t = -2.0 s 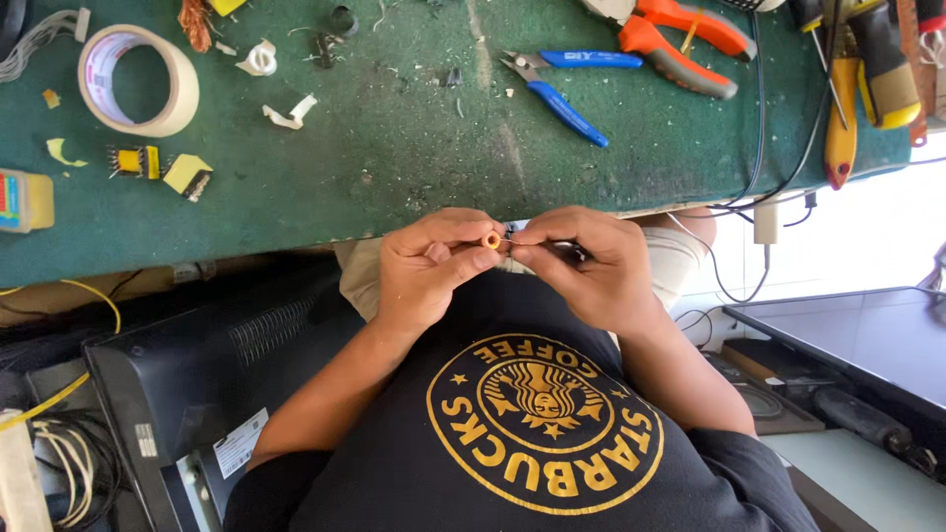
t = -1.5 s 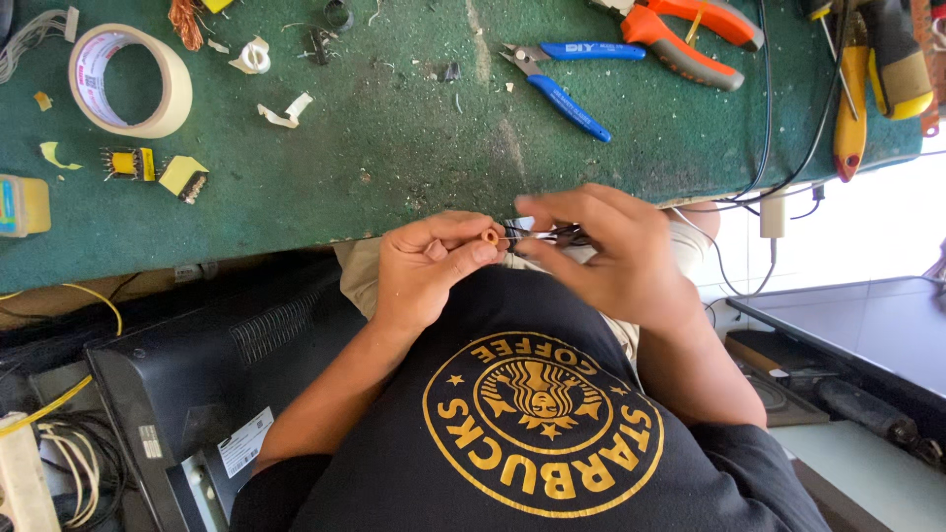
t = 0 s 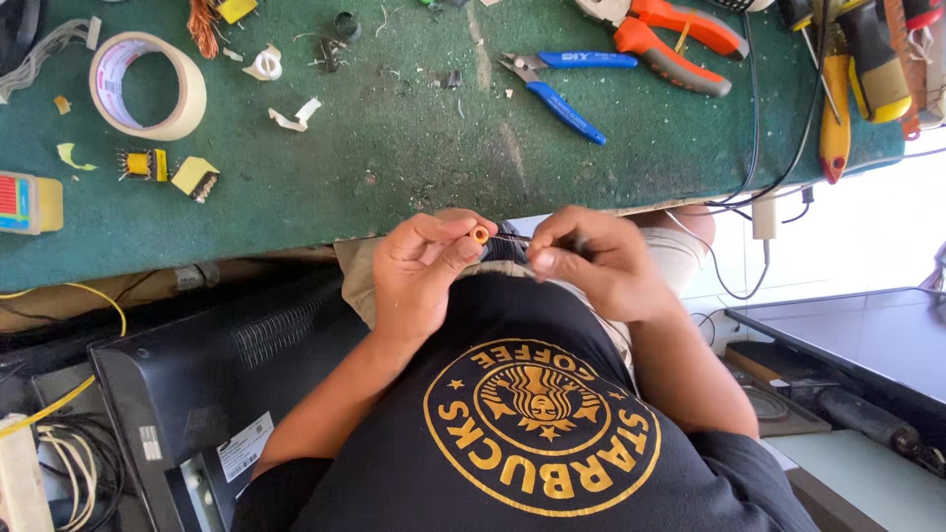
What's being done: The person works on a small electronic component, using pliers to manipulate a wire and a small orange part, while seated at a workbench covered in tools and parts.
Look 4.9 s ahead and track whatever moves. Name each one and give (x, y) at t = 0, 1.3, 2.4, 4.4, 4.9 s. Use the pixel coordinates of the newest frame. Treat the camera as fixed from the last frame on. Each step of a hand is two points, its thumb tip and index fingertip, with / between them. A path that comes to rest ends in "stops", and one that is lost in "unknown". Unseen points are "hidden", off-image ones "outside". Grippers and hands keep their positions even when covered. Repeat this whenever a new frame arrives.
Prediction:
small orange ring core: (480, 235) (502, 244) (500, 248) hidden hidden
left hand: (484, 247)/(473, 231) (499, 257)/(495, 235) (501, 259)/(494, 248) unknown
right hand: (530, 262)/(528, 258) (535, 251)/(530, 246) (537, 239)/(537, 234) unknown

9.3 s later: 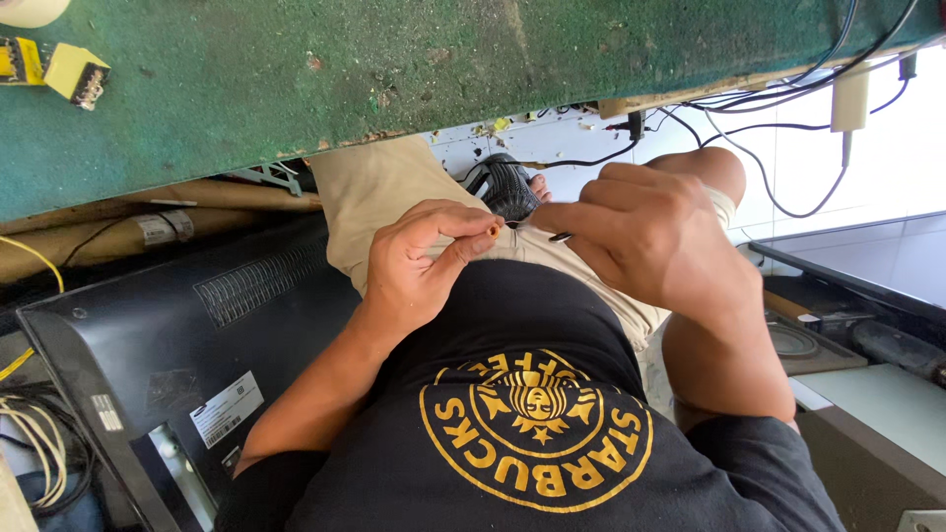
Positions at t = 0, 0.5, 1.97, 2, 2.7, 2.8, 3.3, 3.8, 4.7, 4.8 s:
small orange ring core: (494, 229) (476, 231) (507, 244) (509, 243) (492, 229) (479, 216) (491, 224) (485, 209) (439, 218) (431, 210)
thin copper wire: (517, 225) (564, 294) (569, 225) (571, 222) (540, 205) (536, 203) hidden hidden (528, 236) (522, 235)
dark metal tweezers: (563, 236) hidden (601, 212) (599, 210) (544, 227) (558, 209) (540, 228) (524, 246) (685, 268) (673, 271)
left hand: (492, 239)/(490, 227) (470, 237)/(472, 221) (501, 247)/(503, 224) (502, 248)/(504, 224) (490, 239)/(487, 217) (475, 225)/(474, 205) (488, 227)/(480, 212) (488, 217)/(480, 199) (440, 234)/(433, 210) (430, 230)/(421, 203)
right hand: (567, 209)/(541, 217) (712, 163)/(629, 146) (539, 228)/(550, 208) (535, 226)/(547, 207) (492, 228)/(478, 210) (495, 245)/(514, 126) (529, 245)/(536, 251) (495, 267)/(502, 262) (632, 266)/(628, 254) (626, 272)/(619, 260)

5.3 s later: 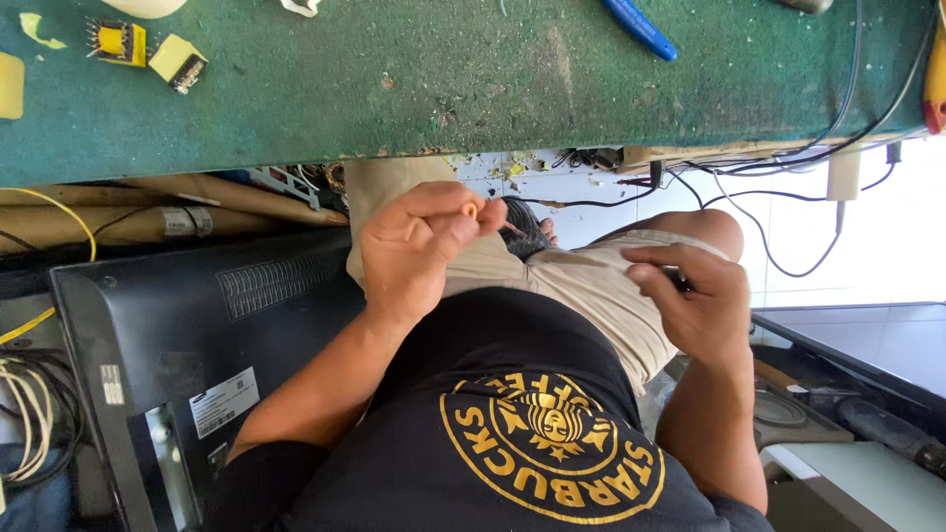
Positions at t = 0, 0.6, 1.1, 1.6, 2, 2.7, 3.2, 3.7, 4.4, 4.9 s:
small orange ring core: (470, 210) hidden hidden (523, 250) (500, 240) (503, 250) (505, 259) (530, 273) hidden hidden
thin copper wire: (525, 235) (366, 254) (372, 265) (534, 262) hidden hidden hidden hidden hidden hidden
dark metal tweezers: (677, 279) (596, 264) (583, 264) (586, 248) (631, 263) (603, 249) (656, 234) (589, 253) (593, 248) (584, 269)
left hand: (473, 222)/(467, 197) (541, 260)/(547, 254) (550, 252)/(558, 250) (521, 263)/(515, 244) (492, 241)/(487, 244) (500, 250)/(494, 240) (527, 273)/(523, 248) (535, 286)/(546, 258) (533, 289)/(538, 277) (536, 287)/(539, 274)
right hand: (627, 264)/(625, 249) (546, 262)/(546, 256) (540, 270)/(549, 261) (568, 260)/(542, 258) (628, 265)/(611, 251) (566, 253)/(581, 252) (649, 217)/(614, 246) (553, 271)/(555, 272) (556, 264)/(567, 274) (548, 270)/(556, 278)

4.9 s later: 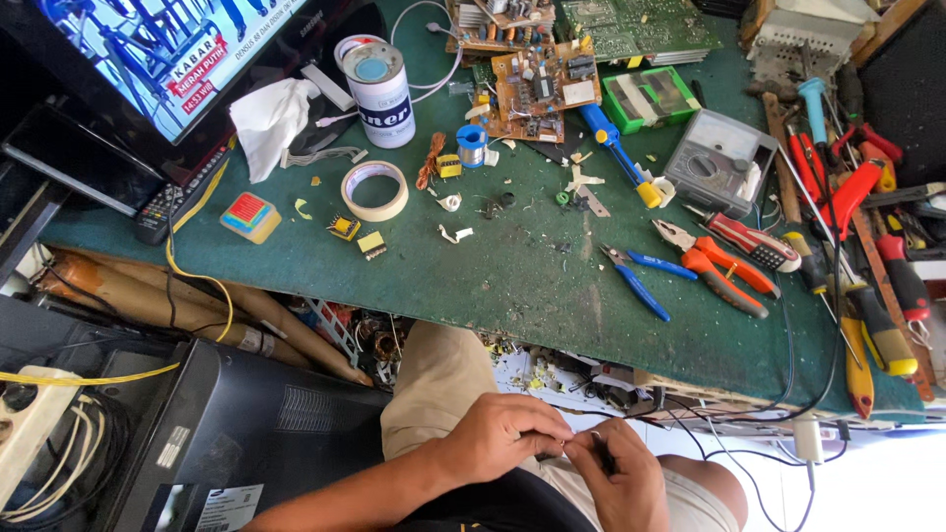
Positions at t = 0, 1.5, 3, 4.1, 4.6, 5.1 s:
small orange ring core: hidden (567, 417) (562, 424) (563, 437) (564, 428) (565, 419)
dark metal tweezers: (602, 451) (604, 437) (619, 443) hidden hidden (609, 441)
left hand: (565, 446)/(569, 434) (549, 415)/(548, 388) (562, 439)/(562, 407) (554, 443)/(565, 399) (562, 455)/(564, 406) (564, 431)/(551, 387)
right hand: (571, 443)/(577, 454) (580, 409)/(581, 412) (579, 433)/(588, 429) (590, 423)/(581, 429) (588, 428)/(574, 423) (572, 427)/(575, 429)

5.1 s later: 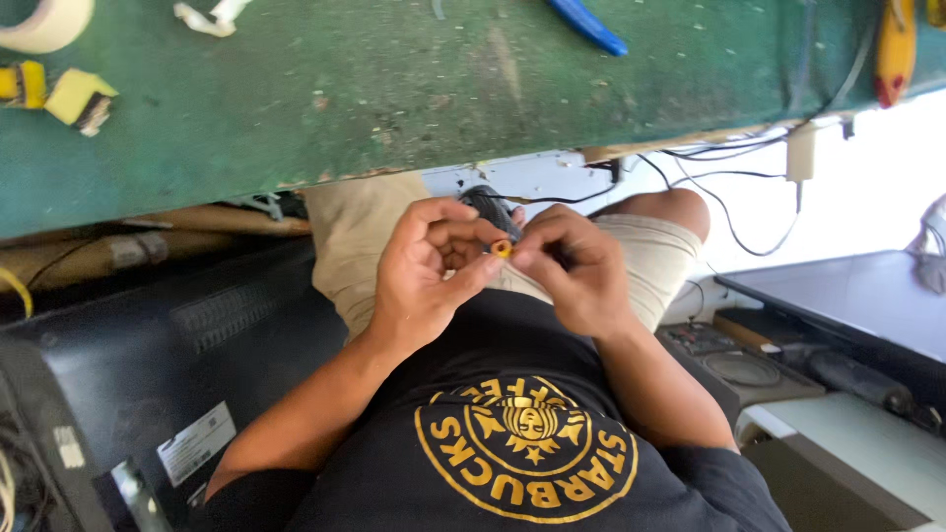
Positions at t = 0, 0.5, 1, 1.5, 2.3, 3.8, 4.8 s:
small orange ring core: (501, 248) (496, 256) (508, 267) (486, 247) (494, 254) outside outside
thin copper wire: hidden (521, 251) (515, 262) (496, 266) (514, 250) hidden hidden
dark metal tweezers: (560, 256) (579, 243) (571, 244) (562, 244) (558, 256) hidden outside
left hand: (503, 263)/(474, 214) (492, 265)/(470, 228) (500, 274)/(491, 232) (483, 257)/(455, 212) (495, 267)/(462, 230) outside outside
right hand: (512, 256)/(517, 253) (546, 245)/(546, 236) (519, 257)/(514, 253) (510, 286)/(519, 239) (502, 282)/(513, 245) outside outside

